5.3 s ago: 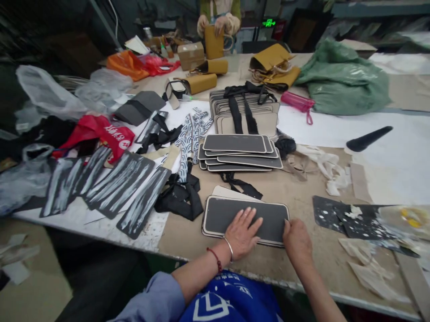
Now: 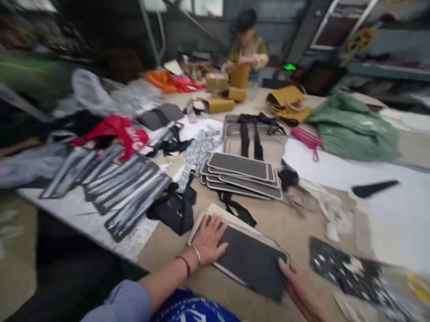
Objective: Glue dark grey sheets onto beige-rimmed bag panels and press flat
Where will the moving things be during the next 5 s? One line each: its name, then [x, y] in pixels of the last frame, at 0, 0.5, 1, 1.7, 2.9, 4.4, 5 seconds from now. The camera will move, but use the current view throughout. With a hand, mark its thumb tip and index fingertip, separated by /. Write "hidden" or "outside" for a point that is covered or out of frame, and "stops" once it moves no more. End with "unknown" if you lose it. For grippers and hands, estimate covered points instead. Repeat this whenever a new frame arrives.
left hand: [232, 249]/[232, 226] [232, 246]/[232, 226] [230, 246]/[232, 226] [230, 245]/[232, 226] [234, 250]/[232, 225] [236, 254]/[232, 225] [196, 232]/[200, 227]

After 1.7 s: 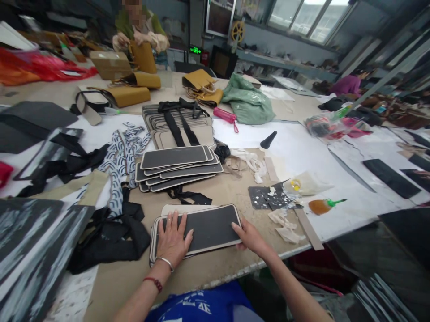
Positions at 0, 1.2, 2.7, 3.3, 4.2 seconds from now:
left hand: [190, 229]/[186, 212] [194, 230]/[185, 212] [197, 232]/[185, 211] [148, 243]/[152, 235] [155, 244]/[153, 233]

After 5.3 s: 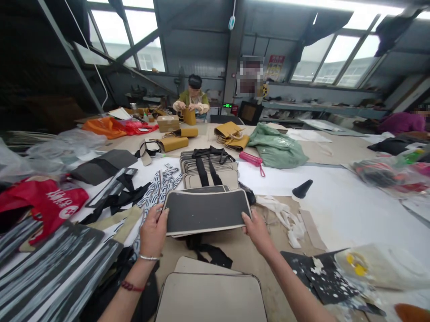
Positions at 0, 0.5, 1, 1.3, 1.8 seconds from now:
beige-rimmed panel with dark grey sheet: [207, 211] [207, 199] [210, 197] [208, 204] [207, 203]
left hand: [169, 212]/[166, 207] [173, 198]/[170, 194] [178, 196]/[175, 194] [186, 213]/[183, 204] [204, 220]/[206, 210]
right hand: [243, 215]/[244, 218] [238, 201]/[240, 205] [239, 198]/[239, 202] [240, 211]/[240, 209] [221, 216]/[215, 210]

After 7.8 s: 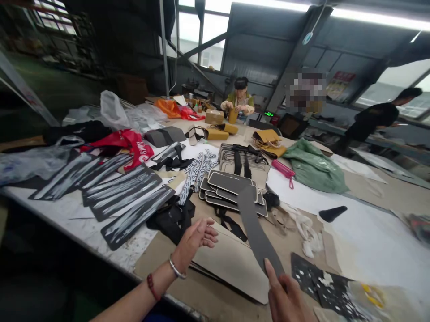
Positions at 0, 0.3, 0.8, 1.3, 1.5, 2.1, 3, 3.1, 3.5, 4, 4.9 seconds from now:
dark grey sheet: [256, 233] [217, 226] [232, 210] [219, 215] [216, 238] [230, 257] [227, 257] stops
left hand: [205, 220]/[214, 224] [188, 205]/[187, 214] [217, 202]/[212, 211] [209, 198]/[204, 205] [190, 220]/[185, 226] [194, 241]/[190, 250] stops
right hand: [269, 286]/[262, 262] [250, 270]/[235, 246] [248, 273]/[244, 257] [241, 235]/[232, 239] [254, 257]/[251, 267] [267, 263]/[267, 277] [265, 265]/[266, 274] stops

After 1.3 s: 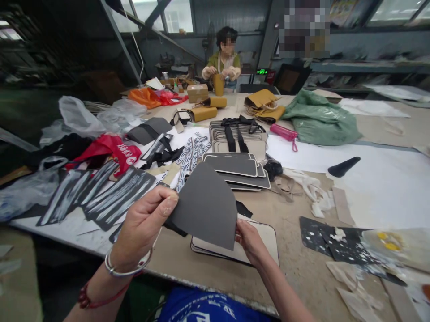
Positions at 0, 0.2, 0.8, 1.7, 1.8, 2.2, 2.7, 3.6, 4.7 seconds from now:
dark grey sheet: [205, 206] [211, 228] [234, 238] [232, 237] [231, 236] [231, 236] [234, 237] [233, 237] [230, 235]
left hand: [172, 198]/[172, 206] [172, 219]/[171, 226] [194, 231]/[193, 240] stops
right hand: [238, 217]/[231, 222] [255, 235]/[255, 243] [271, 236]/[274, 247] [272, 236]/[274, 244] [272, 237]/[274, 243] [271, 236]/[274, 244] [270, 236]/[275, 246] [270, 236]/[274, 244] [270, 236]/[274, 242]

